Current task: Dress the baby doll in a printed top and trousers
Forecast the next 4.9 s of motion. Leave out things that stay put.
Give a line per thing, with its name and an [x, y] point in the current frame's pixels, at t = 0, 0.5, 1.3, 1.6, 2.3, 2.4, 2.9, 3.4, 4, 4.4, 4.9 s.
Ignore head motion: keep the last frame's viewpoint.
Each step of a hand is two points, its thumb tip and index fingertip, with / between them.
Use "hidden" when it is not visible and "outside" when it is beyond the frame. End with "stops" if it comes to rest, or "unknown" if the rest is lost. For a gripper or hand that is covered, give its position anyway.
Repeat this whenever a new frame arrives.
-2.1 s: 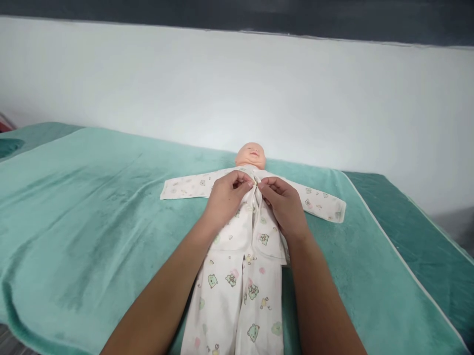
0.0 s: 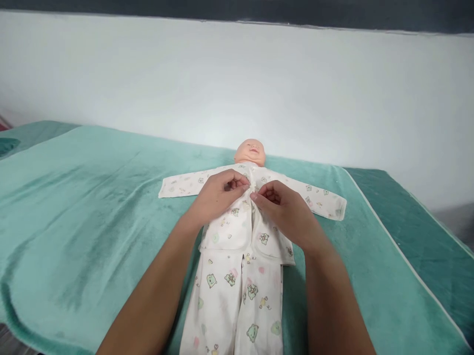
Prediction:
left hand: [246, 186]/[248, 188] [250, 208]/[245, 207] [252, 208]/[246, 209] [253, 206]/[247, 206] [255, 208]/[246, 207] [256, 209]/[246, 208] [251, 217]/[246, 210] [248, 189]/[244, 193] [248, 186]/[245, 190] [248, 180]/[255, 168] [250, 182]/[253, 167]
right hand: [252, 193]/[261, 201] [258, 208]/[269, 218] [248, 197]/[260, 215] [249, 196]/[259, 215] [251, 201]/[254, 206] [251, 200]/[253, 206] [251, 201]/[249, 203] [258, 194]/[255, 196] [256, 196]/[253, 198] [270, 182]/[268, 180] [255, 182]/[248, 171]

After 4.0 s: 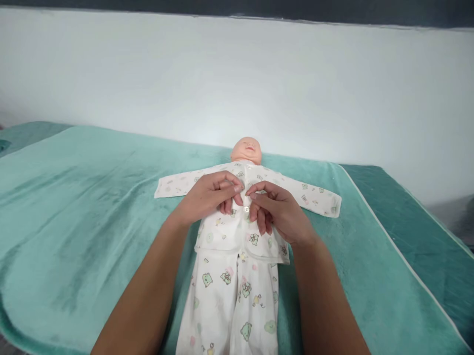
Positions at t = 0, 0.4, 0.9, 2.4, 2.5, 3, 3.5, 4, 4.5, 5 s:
white printed baby top: [244, 208] [244, 208] [244, 208] [244, 202] [244, 201] [244, 202] [244, 203] [243, 206] [248, 187] [248, 187]
white printed baby trousers: [233, 304] [233, 304] [233, 304] [233, 304] [233, 304] [233, 304] [233, 304] [230, 306] [240, 269] [239, 266]
left hand: [243, 184]/[240, 188] [242, 178]/[250, 166] [246, 180]/[249, 165] [174, 185]/[172, 180] [170, 186]/[165, 182] [155, 187]/[154, 183] [205, 207]/[203, 201] [215, 216]/[220, 218] [222, 197]/[226, 191] [214, 197]/[216, 194]
right hand: [250, 194]/[248, 196] [265, 179]/[263, 178] [251, 180]/[243, 169] [317, 203]/[321, 195] [321, 202]/[327, 197] [331, 201]/[337, 190] [276, 209]/[275, 223] [269, 220]/[261, 216] [272, 215]/[270, 196] [276, 215]/[276, 199]

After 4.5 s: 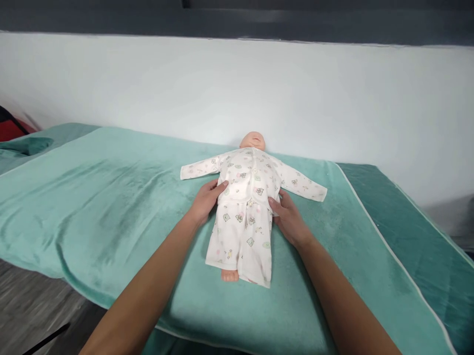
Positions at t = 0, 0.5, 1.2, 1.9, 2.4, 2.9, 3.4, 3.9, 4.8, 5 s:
left hand: [229, 181]/[232, 180] [222, 183]/[223, 183] [218, 187]/[216, 186] [218, 187]/[216, 188] stops
right hand: [269, 196]/[269, 184] [273, 199]/[274, 188] [300, 197]/[303, 190] [322, 186]/[330, 180] [328, 185]/[337, 179] [319, 188]/[326, 175] [318, 188]/[329, 173] [320, 187]/[328, 176] [287, 189]/[292, 172] [287, 189]/[293, 172]

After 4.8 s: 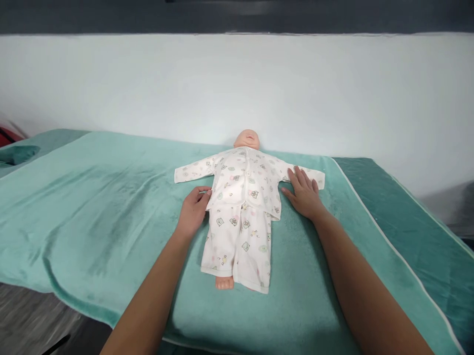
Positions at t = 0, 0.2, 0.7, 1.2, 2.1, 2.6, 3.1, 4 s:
left hand: [212, 190]/[213, 192] [212, 190]/[212, 192] [204, 182]/[200, 170] [197, 173]/[202, 155] [185, 176]/[187, 162] [189, 175]/[185, 162] [190, 175]/[185, 162] [190, 177]/[182, 165]
right hand: [283, 187]/[288, 169] [283, 187]/[288, 169] [284, 185]/[292, 169] [285, 185]/[292, 169] [286, 185]/[293, 169] [288, 185]/[295, 169] [297, 183]/[308, 172] [306, 182]/[311, 175]

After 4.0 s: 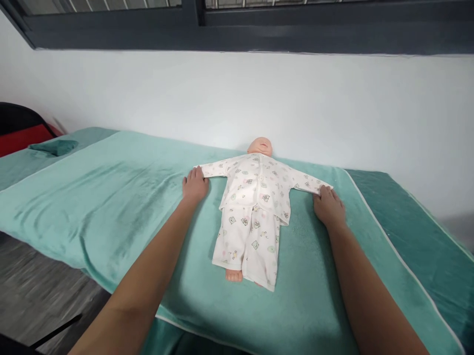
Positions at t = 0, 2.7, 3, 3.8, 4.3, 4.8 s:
crumpled white garment with teal print: hidden [205, 258] [218, 257] [326, 241] [355, 237] [354, 235]
left hand: [205, 177]/[198, 166] [223, 249]/[206, 215] [228, 251]/[217, 220] [204, 253]/[201, 231] [231, 275]/[227, 249] [232, 269]/[225, 253]
right hand: [316, 191]/[322, 185] [209, 258]/[239, 210] [223, 252]/[251, 211] unknown

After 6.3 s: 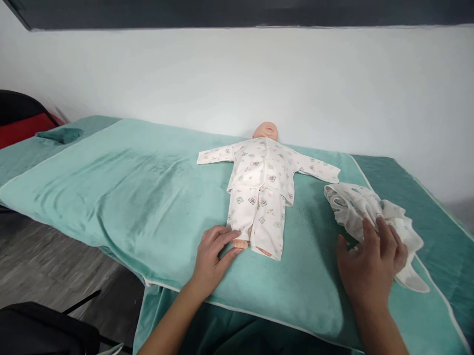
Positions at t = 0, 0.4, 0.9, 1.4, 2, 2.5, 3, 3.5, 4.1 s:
left hand: [238, 246]/[240, 234] [238, 246]/[241, 234] [236, 247]/[240, 238] [237, 246]/[239, 238] [232, 246]/[239, 246] [234, 250]/[243, 244] [247, 252]/[253, 241] [248, 250]/[255, 247] [235, 252]/[251, 247]
right hand: [341, 233]/[362, 216] [342, 234]/[362, 215] [332, 237]/[350, 220] [246, 244]/[245, 240] [250, 245]/[246, 248] [265, 249]/[264, 244] [272, 257]/[266, 257] [274, 255]/[273, 253] [274, 260]/[276, 263]

